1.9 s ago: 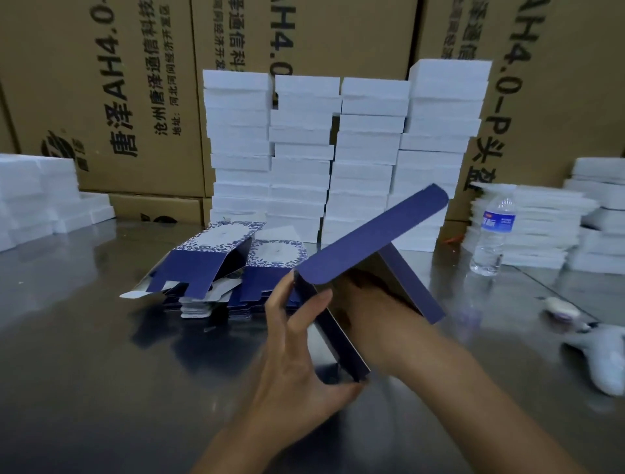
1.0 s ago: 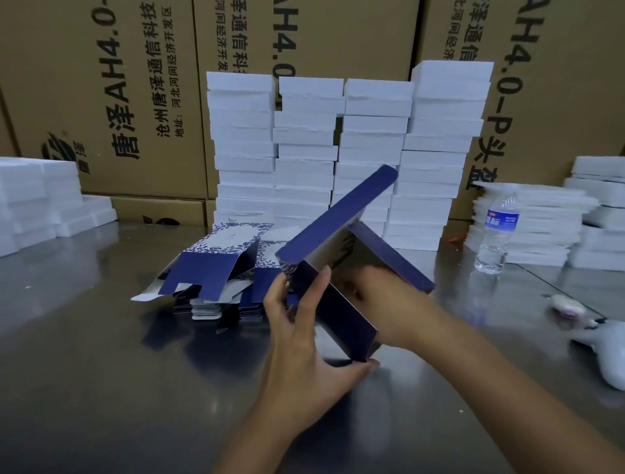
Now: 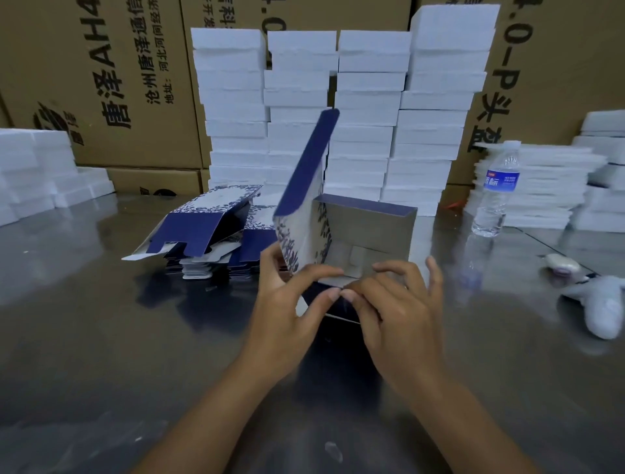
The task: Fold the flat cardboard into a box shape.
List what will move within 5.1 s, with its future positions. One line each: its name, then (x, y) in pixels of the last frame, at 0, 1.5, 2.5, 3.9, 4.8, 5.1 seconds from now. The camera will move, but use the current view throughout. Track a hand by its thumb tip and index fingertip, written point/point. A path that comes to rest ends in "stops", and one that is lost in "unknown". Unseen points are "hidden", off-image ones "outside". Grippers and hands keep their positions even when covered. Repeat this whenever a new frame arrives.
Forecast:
blue and white floral cardboard box: (350, 259) (331, 289) (340, 309) (355, 329) (354, 334) (357, 336)
left hand: (338, 286)/(343, 271) (273, 246)/(280, 272) (292, 257)/(296, 234) (301, 271)/(314, 249) (287, 249)/(309, 243) (296, 253)/(310, 264)
right hand: (355, 281)/(353, 294) (390, 264)/(383, 269) (389, 259)/(404, 283) (371, 249)/(390, 255) (384, 251)/(372, 248) (377, 228)/(367, 234)

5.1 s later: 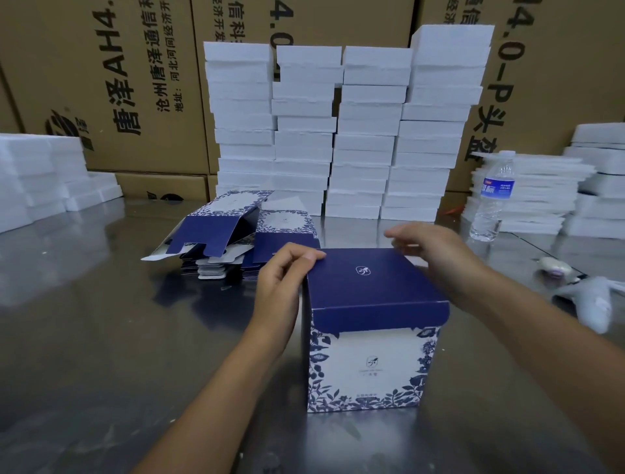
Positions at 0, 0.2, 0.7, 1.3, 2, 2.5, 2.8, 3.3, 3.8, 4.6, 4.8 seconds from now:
blue and white floral cardboard box: (371, 327) (372, 326) (365, 326) (362, 325) (360, 327) (361, 327) (360, 328) (358, 329) (362, 335) (363, 282) (364, 279)
left hand: (314, 252)/(329, 262) (311, 254)/(321, 248) (322, 247)/(332, 248) (346, 248)/(347, 258) (329, 243)/(324, 260) (314, 240)/(305, 260) (316, 239)/(308, 260) (314, 239)/(306, 258) (378, 330)/(374, 308) (367, 261)/(363, 255) (367, 257)/(364, 251)
right hand: (387, 230)/(378, 236) (346, 230)/(344, 244) (344, 237)/(349, 253) (347, 239)/(351, 254) (348, 244)/(362, 259) (356, 237)/(373, 256) (372, 237)/(390, 254) (396, 246)/(397, 255) (388, 237)/(391, 260) (378, 257)/(375, 254) (378, 255)/(372, 252)

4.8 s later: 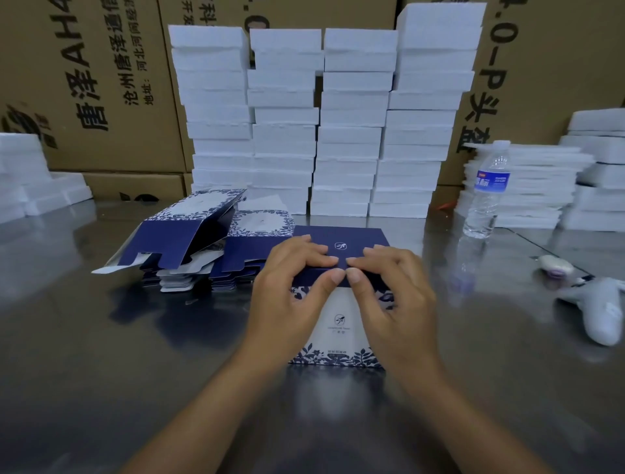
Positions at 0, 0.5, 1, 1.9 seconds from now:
left hand: (342, 269)/(339, 262) (325, 261)/(338, 259) (306, 260)/(329, 257) (294, 262)/(318, 245)
right hand: (356, 266)/(350, 261) (366, 270)/(362, 259) (380, 265)/(379, 260) (407, 263)/(389, 254)

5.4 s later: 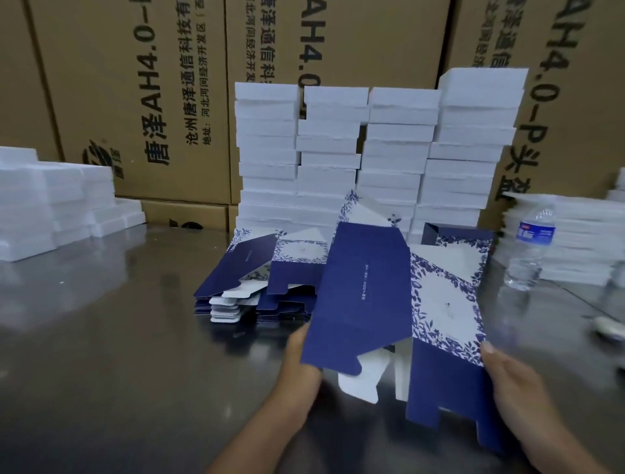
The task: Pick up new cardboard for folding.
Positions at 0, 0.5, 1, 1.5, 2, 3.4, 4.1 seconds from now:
blue and white floral flat cardboard blank: (402, 308) (405, 326) (407, 342) (421, 350) (414, 365) (416, 394) (419, 399)
left hand: (330, 351)/(330, 346) (311, 319)/(333, 343) (314, 317)/(333, 342) (322, 323)/(342, 350) (321, 327)/(335, 353) (314, 325)/(333, 345) (319, 323)/(340, 338)
right hand: (475, 342)/(457, 360) (472, 345)/(475, 380) (476, 347)/(470, 372) (483, 345)/(464, 363) (481, 343)/(472, 375) (481, 345)/(469, 369) (475, 348)/(461, 368)

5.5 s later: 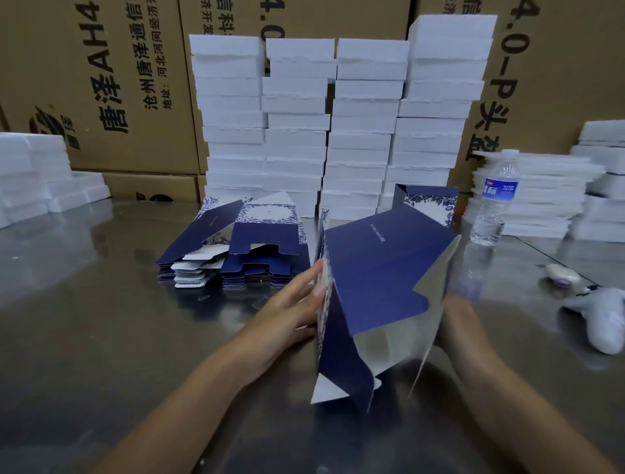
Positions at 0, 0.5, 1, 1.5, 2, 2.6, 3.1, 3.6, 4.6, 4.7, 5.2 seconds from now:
blue and white floral flat cardboard blank: (379, 293) (382, 282) (361, 316) (368, 328) (359, 342) (366, 324) (353, 317) (363, 308) (347, 287) (343, 282) (356, 278)
left hand: (331, 287)/(331, 260) (323, 291)/(327, 272) (319, 314)/(308, 285) (321, 318)/(315, 293) (273, 267)/(282, 296) (273, 262)/(278, 294) (261, 264)/(264, 289) (276, 264)/(286, 297) (263, 262)/(286, 276) (258, 260)/(282, 274) (272, 265)/(293, 283)

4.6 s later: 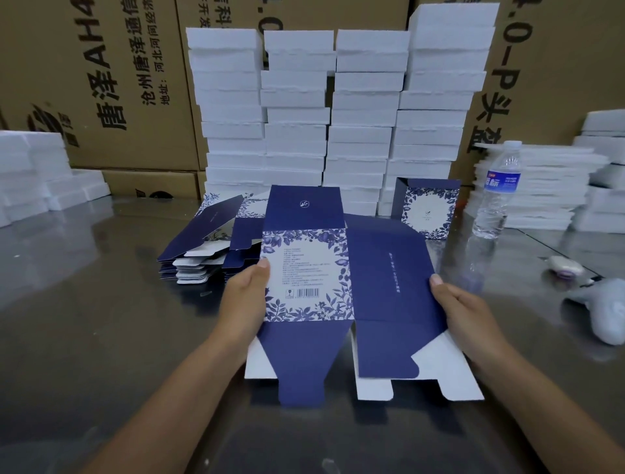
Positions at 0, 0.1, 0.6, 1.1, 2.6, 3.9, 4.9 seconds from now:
blue and white floral flat cardboard blank: (350, 281) (345, 276) (358, 272) (347, 275) (348, 273) (355, 274) (346, 265)
left hand: (265, 257)/(288, 271) (260, 255)/(284, 269) (274, 260)/(295, 277) (264, 260)/(285, 271) (288, 265)/(310, 266) (319, 278)/(314, 250) (313, 285)/(318, 271)
right hand: (427, 277)/(408, 299) (425, 277)/(406, 298) (437, 275)/(426, 304) (429, 282)/(416, 313) (385, 337)/(391, 281) (418, 275)/(405, 308) (393, 291)/(390, 324)

